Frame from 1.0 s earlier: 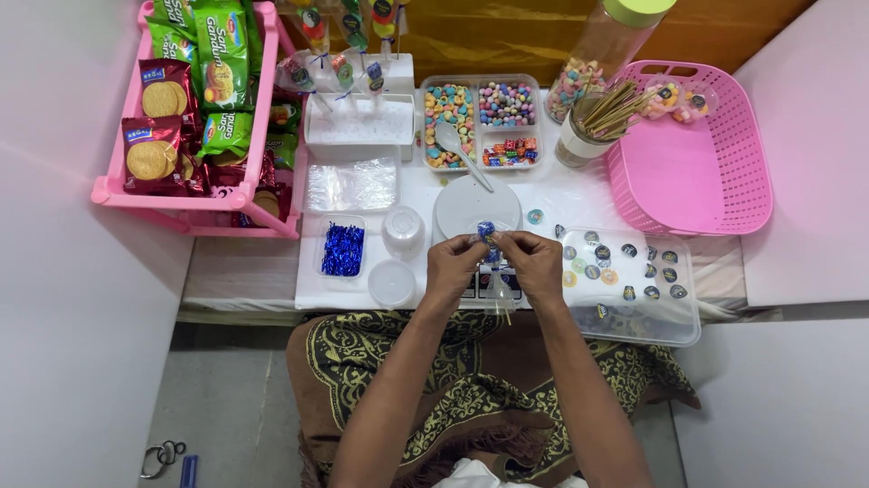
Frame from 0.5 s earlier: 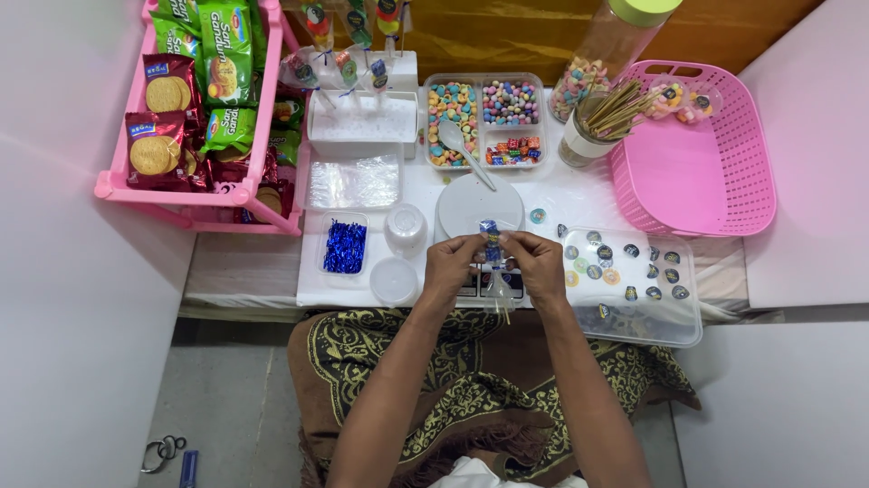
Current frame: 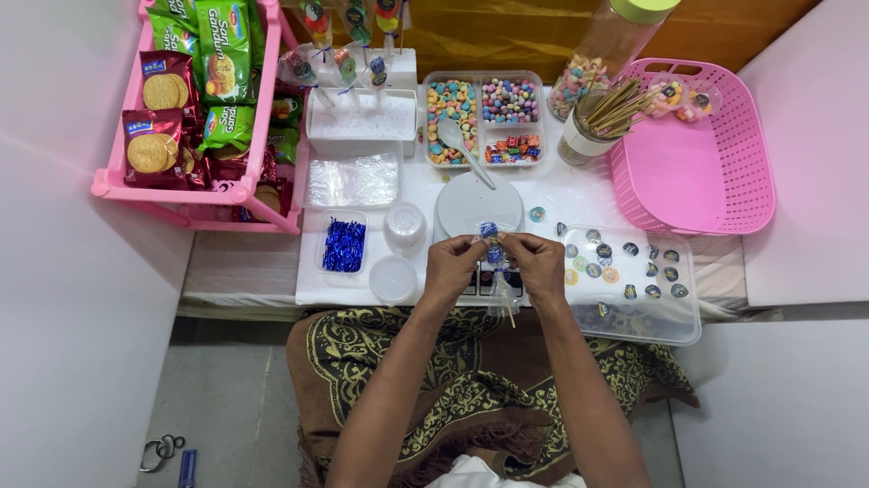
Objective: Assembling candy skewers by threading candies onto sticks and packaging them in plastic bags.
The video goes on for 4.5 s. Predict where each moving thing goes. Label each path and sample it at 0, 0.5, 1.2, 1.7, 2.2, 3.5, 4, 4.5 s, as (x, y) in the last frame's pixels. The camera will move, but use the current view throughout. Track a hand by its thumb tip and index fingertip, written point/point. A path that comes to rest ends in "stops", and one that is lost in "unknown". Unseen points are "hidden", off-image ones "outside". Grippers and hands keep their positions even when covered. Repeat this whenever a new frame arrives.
bagged blue candy skewer: (493, 249) (499, 249) (493, 231) (396, 125) (308, 64) (295, 86) (302, 87) (304, 95)
left hand: (488, 247)/(489, 245) (491, 251)/(488, 243) (499, 255)/(492, 254) (406, 154)/(408, 150) (315, 92)/(316, 86) (310, 106)/(311, 103) (312, 112)/(314, 111) (311, 118)/(312, 111)
right hand: (500, 236)/(500, 237) (505, 227)/(502, 237) (509, 218)/(501, 223) (514, 221)/(496, 223) (505, 234)/(491, 234) (509, 237)/(494, 240) stops

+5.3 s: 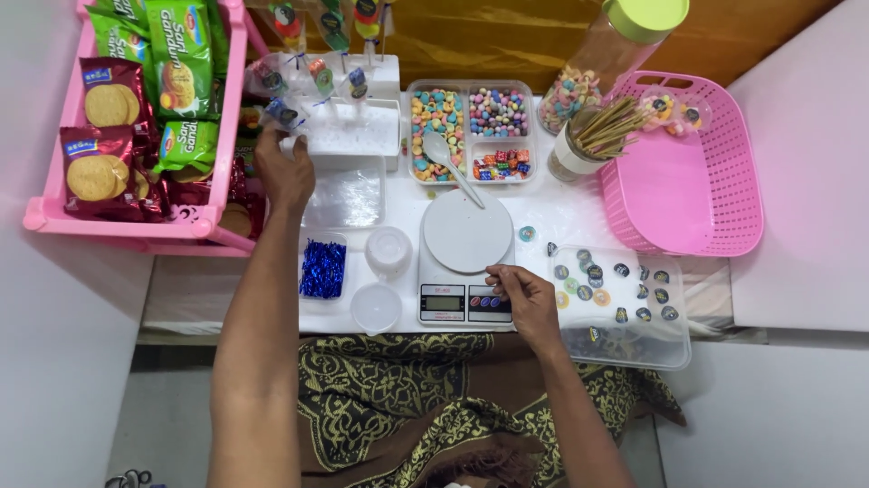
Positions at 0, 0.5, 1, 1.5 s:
left hand: (299, 141)/(291, 127) (301, 137)/(288, 126) (328, 161)/(276, 144) (431, 195)/(414, 185)

